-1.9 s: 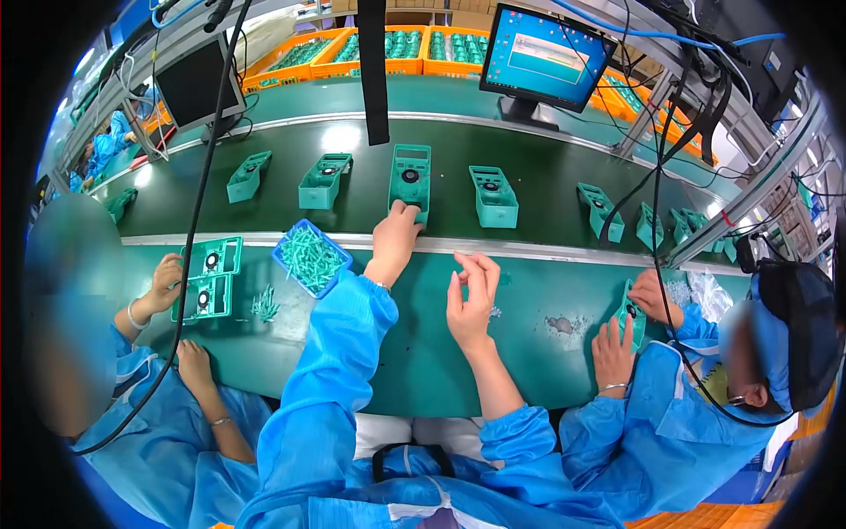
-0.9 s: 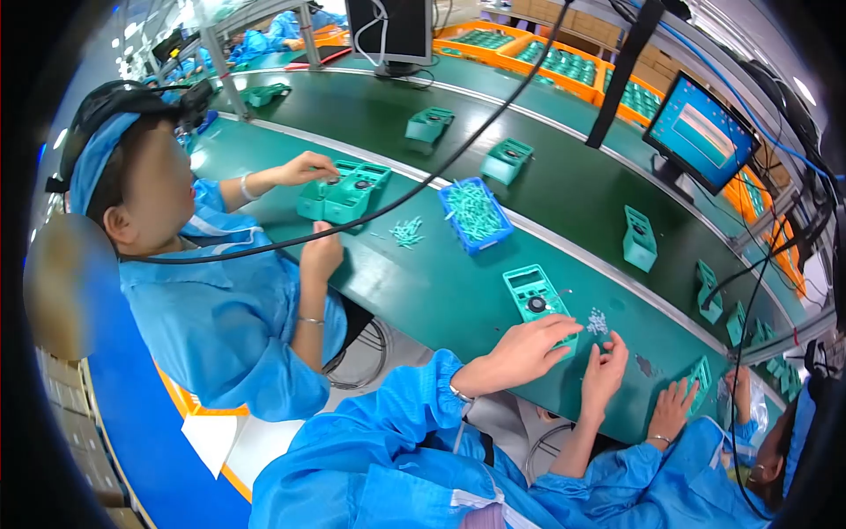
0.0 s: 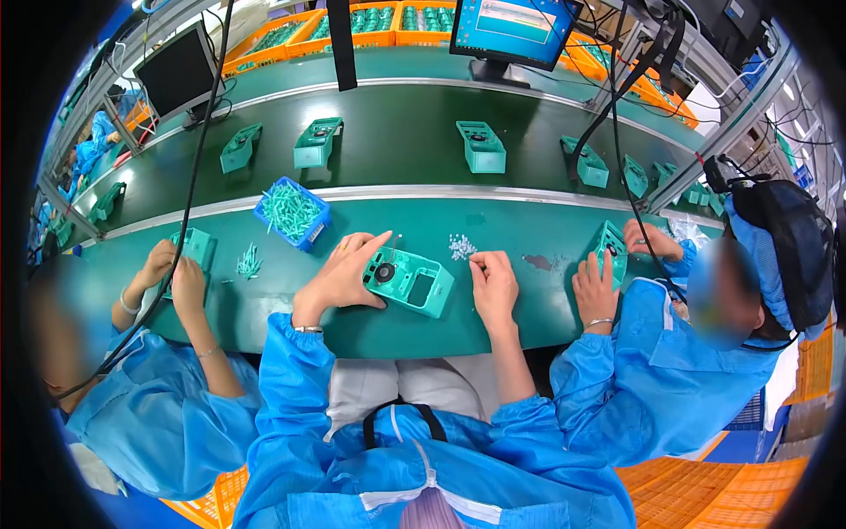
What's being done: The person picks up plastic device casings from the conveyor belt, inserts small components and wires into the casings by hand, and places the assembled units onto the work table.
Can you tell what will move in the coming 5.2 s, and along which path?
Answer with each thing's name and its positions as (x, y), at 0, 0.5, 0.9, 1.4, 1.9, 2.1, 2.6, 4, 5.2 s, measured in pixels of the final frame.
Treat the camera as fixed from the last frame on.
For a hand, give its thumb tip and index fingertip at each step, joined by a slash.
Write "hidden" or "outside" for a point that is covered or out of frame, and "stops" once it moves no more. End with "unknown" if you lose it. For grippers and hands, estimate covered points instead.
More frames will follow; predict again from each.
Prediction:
green plastic device casing: (406, 280) (402, 283) (401, 283) (395, 283) (375, 287) (371, 288) (364, 288) (375, 256) (369, 258)
left hand: (378, 308)/(392, 235) (373, 312)/(368, 244) (372, 313)/(368, 244) (371, 314)/(365, 246) (371, 315)/(363, 253) (371, 314)/(362, 255) (369, 314)/(362, 257) (364, 292)/(349, 241) (355, 292)/(348, 241)
right hand: (472, 265)/(474, 260) (467, 265)/(467, 261) (465, 264)/(467, 261) (471, 261)/(473, 260) (397, 272)/(397, 271) (399, 269)/(400, 269) (392, 267)/(393, 268) (464, 261)/(464, 257) (459, 260)/(460, 258)

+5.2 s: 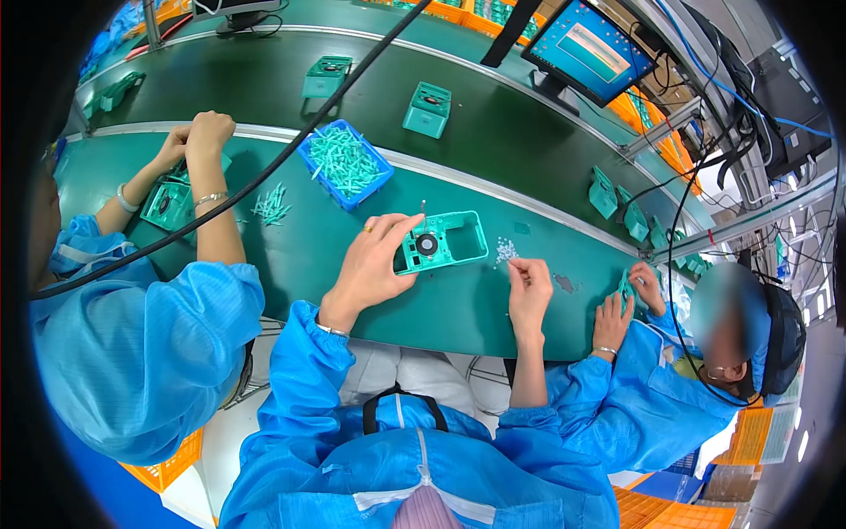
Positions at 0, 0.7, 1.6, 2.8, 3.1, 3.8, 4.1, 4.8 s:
green plastic device casing: (440, 243) (429, 261) (449, 295) (447, 301) stops
left hand: (407, 273)/(420, 218) (403, 273)/(425, 236) (405, 257)/(420, 248) (403, 258)/(420, 252) stops
right hand: (511, 267)/(513, 265) (432, 281)/(433, 276) (438, 277)/(432, 272) (448, 287)/(433, 276) (446, 294)/(433, 281) (452, 287)/(441, 279) (450, 292)/(439, 285) (490, 288)/(492, 270)

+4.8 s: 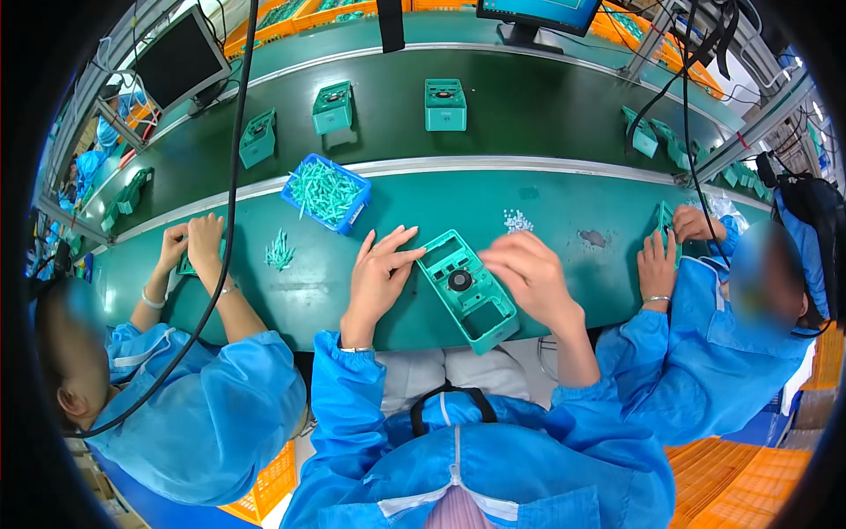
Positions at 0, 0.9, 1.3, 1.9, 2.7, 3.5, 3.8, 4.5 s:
green plastic device casing: (467, 290) (530, 102) (539, 114) (539, 114) (539, 114) (539, 114) (539, 114) hidden
green plastic device casing: (446, 104) (446, 104) (446, 104) (452, 124) (432, 269) (431, 256) stops
left hand: (409, 263)/(424, 255) (410, 260)/(416, 252) (416, 260)/(423, 252) (414, 257)/(419, 245) (414, 260)/(409, 231) stops
right hand: (489, 273)/(484, 254) (526, 133)/(533, 112) (483, 142)/(483, 109) (481, 180)/(480, 159) (541, 246)/(539, 233) (536, 237)/(538, 232) (537, 239)/(538, 235) (535, 242)/(536, 239)

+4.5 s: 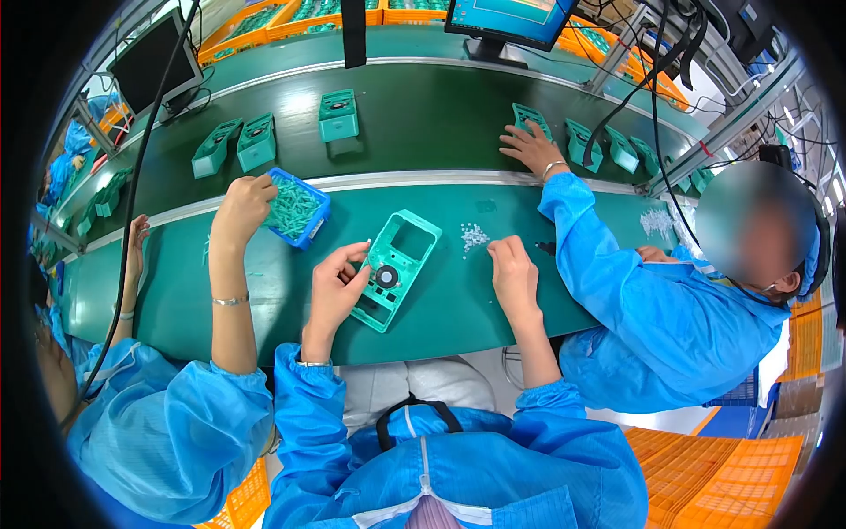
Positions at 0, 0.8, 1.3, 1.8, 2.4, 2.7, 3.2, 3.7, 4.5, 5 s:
green plastic device casing: (393, 270) (387, 272) (380, 274) (383, 272) (389, 274) (391, 272) (391, 273) (391, 275) (385, 297) (380, 298)
left hand: (367, 270)/(367, 243) (367, 271)/(368, 250) (367, 273)/(370, 254) (367, 272)/(368, 250) (367, 272)/(372, 253) (369, 272)/(372, 253) (367, 271)/(370, 252) (368, 270)/(373, 252) (379, 342)/(353, 267) (366, 336)/(354, 272)
right hand: (494, 254)/(494, 251) (379, 264)/(378, 262) (373, 262)/(374, 261) (376, 279)/(373, 273) (482, 248)/(482, 241) (480, 254)/(480, 250) (468, 254)/(468, 250) (471, 255)/(466, 253) (386, 318)/(384, 317) (387, 315)/(385, 314)

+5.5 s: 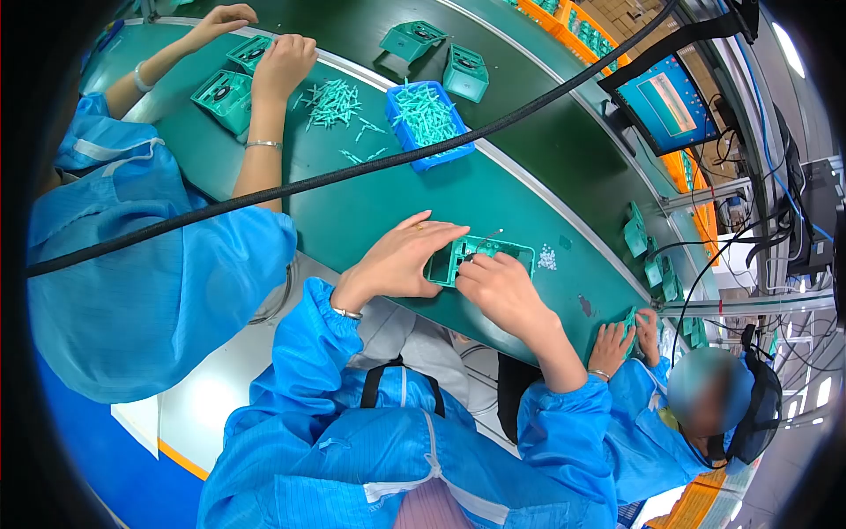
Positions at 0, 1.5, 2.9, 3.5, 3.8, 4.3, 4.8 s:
green plastic device casing: (478, 263) (481, 261) (609, 205) (619, 193) (655, 215) stops
left hand: (433, 288)/(467, 229) (434, 284)/(466, 233) (441, 270)/(464, 214) (441, 264)/(462, 244) (446, 263)/(463, 244) (520, 186)/(540, 148) (502, 135)/(508, 95)
right hand: (470, 292)/(470, 292) (464, 281)/(464, 281) (577, 243)/(591, 244) (583, 190)/(595, 189) (540, 220)/(550, 206) (538, 232)/(552, 217) (525, 238)/(535, 218)

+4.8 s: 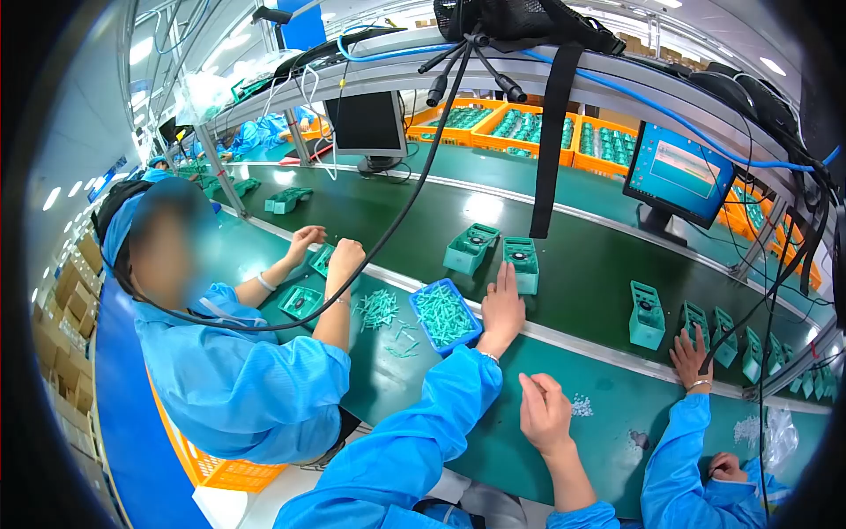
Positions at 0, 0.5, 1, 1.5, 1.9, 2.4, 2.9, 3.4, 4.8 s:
green plastic device casing: (521, 263) (539, 270) (518, 359) (518, 378) (510, 430) (512, 425) stops
left hand: (520, 301)/(508, 265) (541, 320)/(538, 311) (521, 428)/(520, 419) (511, 425)/(517, 411) (493, 413)/(496, 403) (480, 409)/(478, 386) (477, 421)/(479, 397) (475, 420)/(478, 400) (464, 410)/(473, 398)
right hand: (529, 395)/(523, 376) (542, 385)/(540, 368) (533, 388)/(542, 377) (545, 389)/(545, 383) (533, 409)/(530, 402) (532, 406)/(533, 395) (544, 391)/(546, 384) (541, 441)/(561, 418) (534, 453)/(546, 434)

